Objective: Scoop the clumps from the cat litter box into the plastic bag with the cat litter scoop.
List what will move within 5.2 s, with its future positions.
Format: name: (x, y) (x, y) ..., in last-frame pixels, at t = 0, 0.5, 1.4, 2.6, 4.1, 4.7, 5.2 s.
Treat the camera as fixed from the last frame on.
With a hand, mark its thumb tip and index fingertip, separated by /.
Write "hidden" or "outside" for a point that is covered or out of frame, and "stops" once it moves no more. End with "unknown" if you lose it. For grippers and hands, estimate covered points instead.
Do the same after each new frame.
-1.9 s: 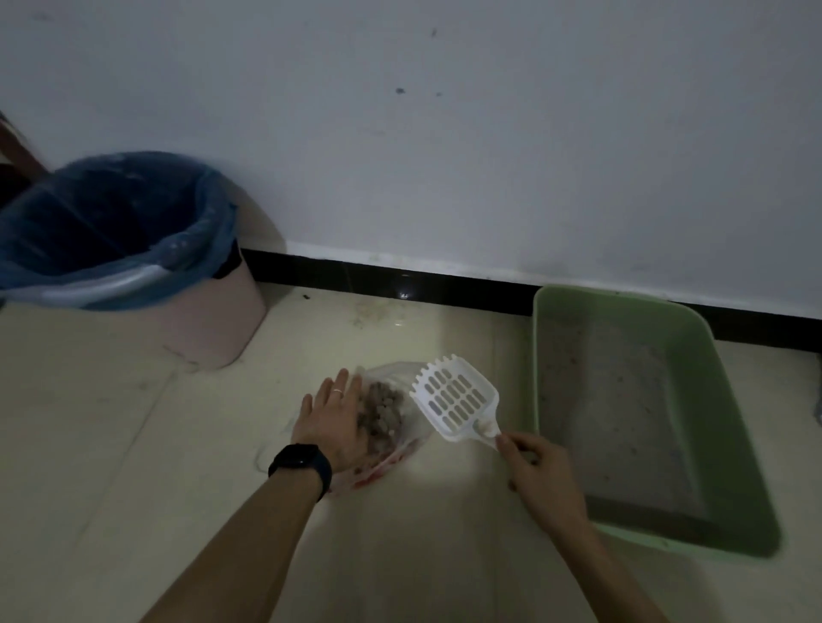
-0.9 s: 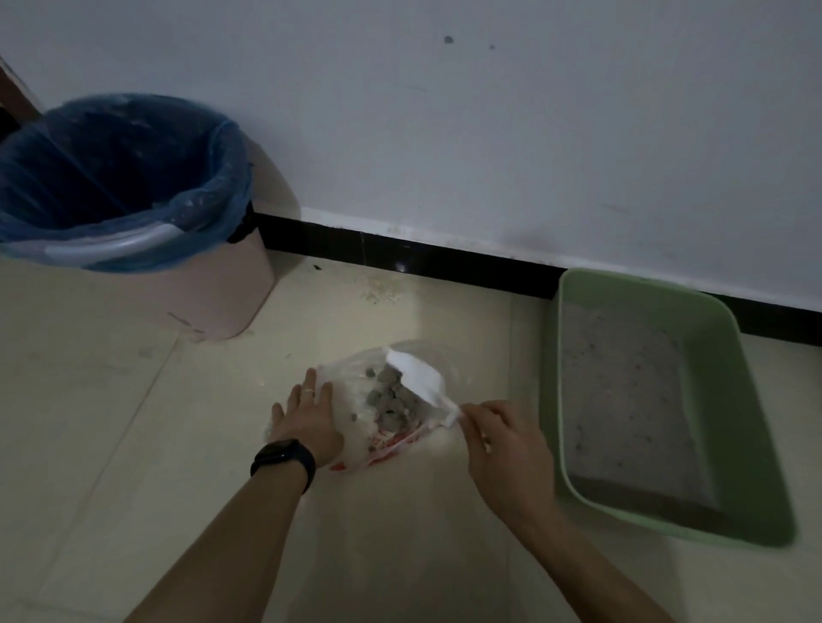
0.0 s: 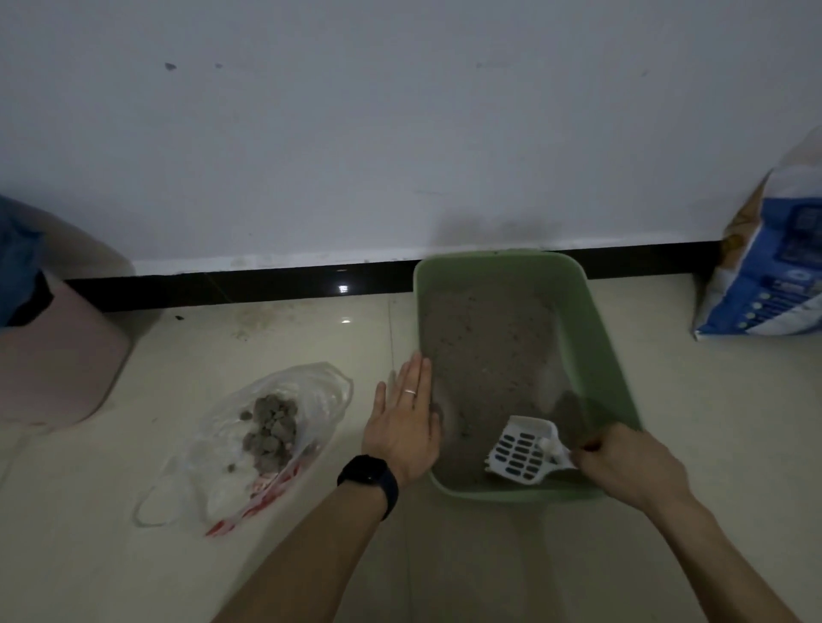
white slotted litter scoop: (539, 453) (482, 425) (528, 384) (451, 332) (507, 366) (321, 395) (262, 421)
left hand: (435, 407)/(421, 355) (430, 414)/(421, 359) (429, 420)/(420, 360) (428, 422)/(419, 358) (431, 416)/(419, 363) (241, 456)/(212, 404) (252, 498)/(202, 438)
right hand: (570, 452)/(599, 475) (504, 423)/(520, 443) (565, 394)/(562, 394) (452, 339)/(442, 358) (535, 403)/(524, 419) (363, 420)/(351, 440) (327, 470)/(303, 439)

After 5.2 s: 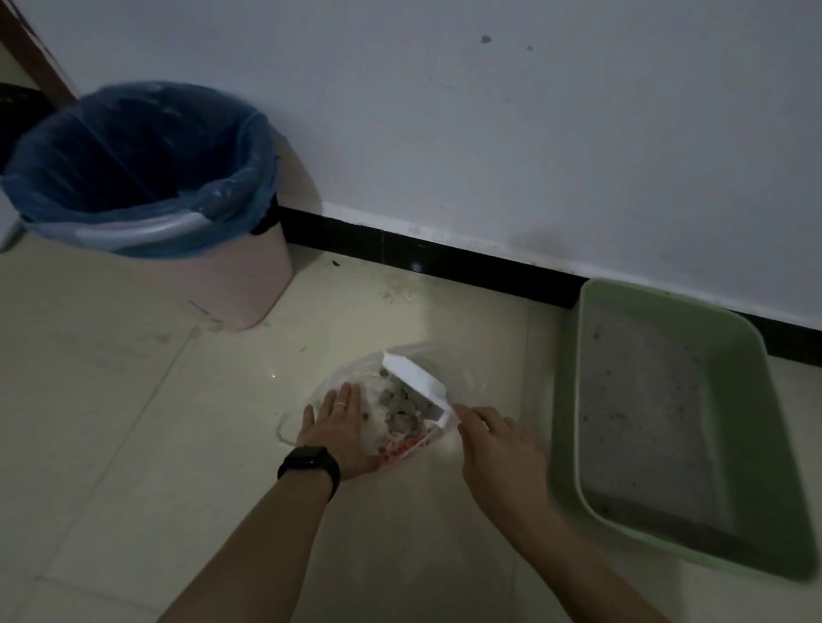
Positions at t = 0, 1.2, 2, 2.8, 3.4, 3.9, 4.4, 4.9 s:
white slotted litter scoop: (425, 385) (635, 367) (660, 398) (665, 410) (461, 383) (444, 377) (543, 364) (748, 469)
left hand: (390, 451)/(353, 381) (588, 401)/(577, 351) (585, 400)/(573, 353) (598, 424)/(584, 373) (389, 415)/(364, 365) (391, 433)/(357, 380) (406, 377)/(392, 329) (609, 429)/(600, 371)
right hand: (477, 451)/(463, 415) (657, 391)/(654, 404) (681, 442)/(674, 430) (683, 457)/(673, 450) (497, 416)/(487, 397) (496, 419)/(486, 396) (574, 405)/(561, 397) (761, 514)/(761, 510)

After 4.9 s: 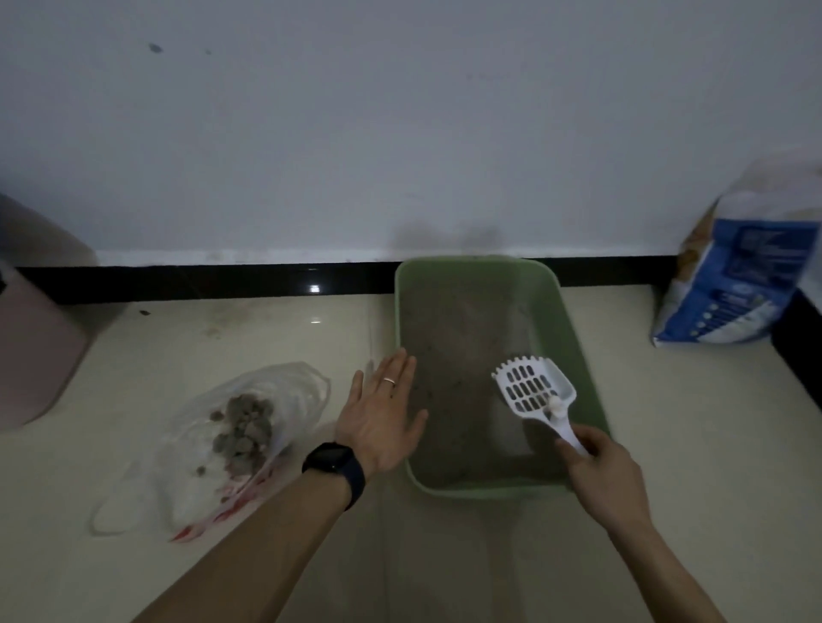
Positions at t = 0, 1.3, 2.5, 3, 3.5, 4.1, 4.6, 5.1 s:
white slotted litter scoop: (542, 398) (517, 313) (520, 323) (506, 347) (470, 359) (322, 382) (226, 431) (207, 405)
left hand: (424, 402)/(407, 350) (414, 422)/(412, 359) (414, 422)/(408, 358) (416, 419)/(408, 358) (417, 426)/(403, 370) (250, 426)/(228, 366) (237, 488)/(179, 439) (210, 479)/(155, 426)
right hand: (555, 434)/(558, 430) (524, 336)/(522, 328) (533, 351)/(534, 337) (516, 385)/(518, 372) (484, 397)/(485, 385) (369, 423)/(362, 401) (316, 457)/(291, 432) (274, 425)/(268, 403)

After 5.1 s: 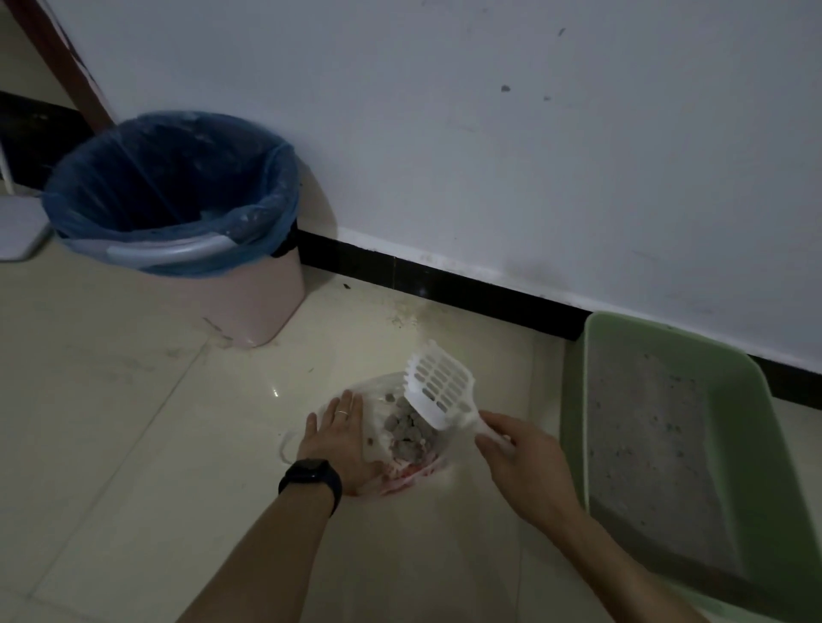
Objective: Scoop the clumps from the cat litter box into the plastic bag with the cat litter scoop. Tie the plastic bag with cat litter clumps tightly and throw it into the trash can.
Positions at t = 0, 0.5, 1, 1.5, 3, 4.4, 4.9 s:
white slotted litter scoop: (448, 397) (387, 315) stops
clear plastic bag with red print: (394, 434) (395, 430) (396, 435) (403, 435) (371, 442) (383, 432) (381, 430)
left hand: (390, 455)/(355, 390) (354, 422)/(335, 373) (333, 432)/(323, 393) (336, 441)/(315, 437) (419, 314)/(396, 341) (384, 383)/(373, 391) (382, 342)/(386, 356)
right hand: (482, 435)/(476, 411) (414, 334)/(400, 325) (416, 322)/(436, 301) (465, 417)/(478, 413) (409, 347)/(400, 298) (402, 365)/(408, 350) (390, 358)/(384, 351)

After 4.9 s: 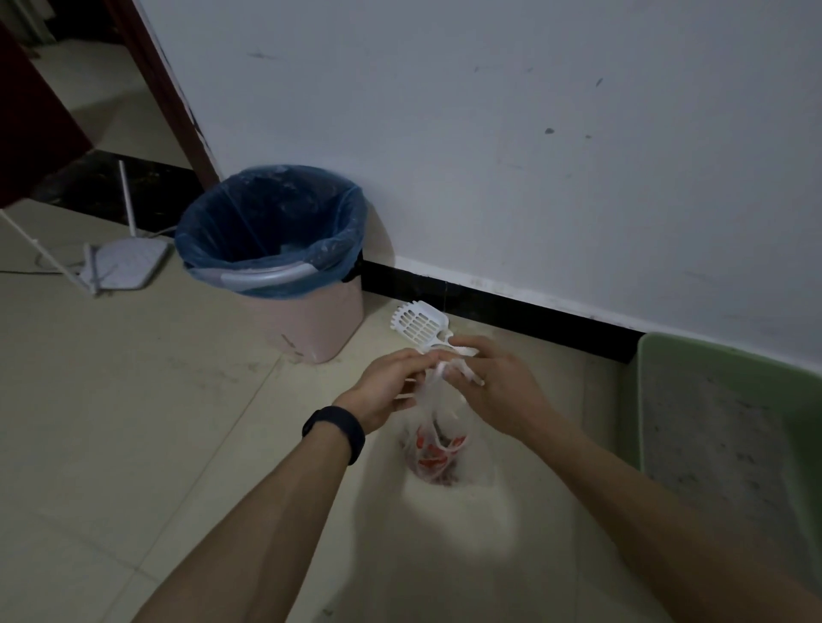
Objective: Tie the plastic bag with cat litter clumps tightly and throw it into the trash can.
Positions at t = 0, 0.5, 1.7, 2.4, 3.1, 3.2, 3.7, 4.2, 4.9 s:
clear plastic bag with red print: (438, 434) (435, 439) (396, 483) (400, 453) (391, 481) (393, 476) (389, 472) (404, 482) (407, 485)
left hand: (439, 353)/(442, 367) (394, 392)/(405, 385) (349, 433)/(358, 478) (389, 418)/(394, 430) (399, 456)/(393, 449) (402, 444)/(403, 441) (404, 450)/(407, 450) (406, 437)/(414, 443) (386, 445)/(381, 452)
right hand: (446, 367)/(440, 361) (497, 411)/(468, 410) (441, 486)/(450, 476) (422, 416)/(410, 418) (411, 424)/(405, 455) (415, 418)/(400, 431) (407, 443)/(397, 447) (429, 448)/(425, 438) (464, 443)/(461, 457)

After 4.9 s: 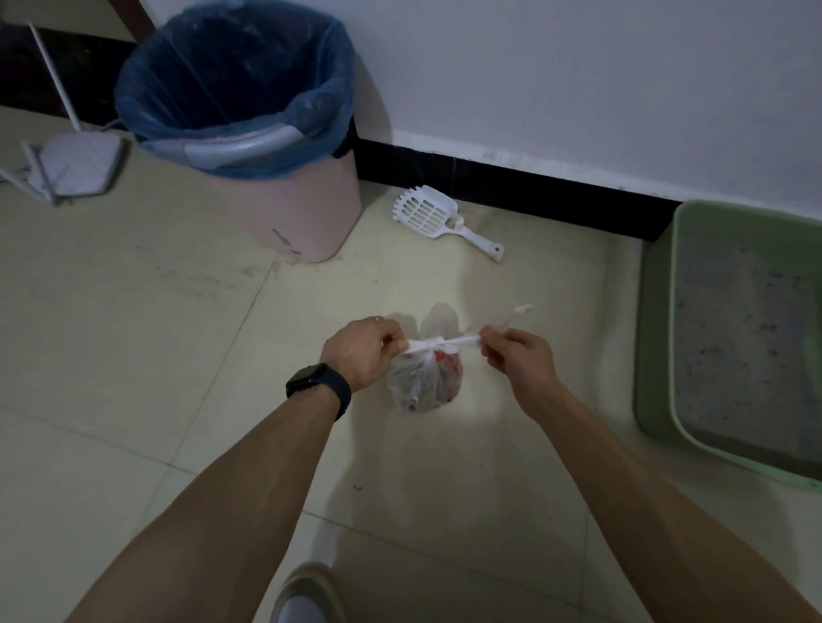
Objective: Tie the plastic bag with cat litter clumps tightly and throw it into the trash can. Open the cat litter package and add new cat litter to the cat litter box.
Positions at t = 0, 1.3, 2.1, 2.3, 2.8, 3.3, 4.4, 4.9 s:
clear plastic bag with red print: (426, 374) (386, 327) (188, 63) (215, 98) hidden hidden hidden hidden
left hand: (402, 338)/(397, 345) (375, 305)/(392, 284) outside (192, 62)/(196, 52) (201, 100)/(192, 70) (251, 99)/(237, 75) unknown
right hand: (483, 330)/(481, 344) (421, 282)/(410, 282) (251, 91)/(266, 98) (258, 100)/(265, 95) (266, 109)/(268, 100) (307, 107)/(305, 79) unknown

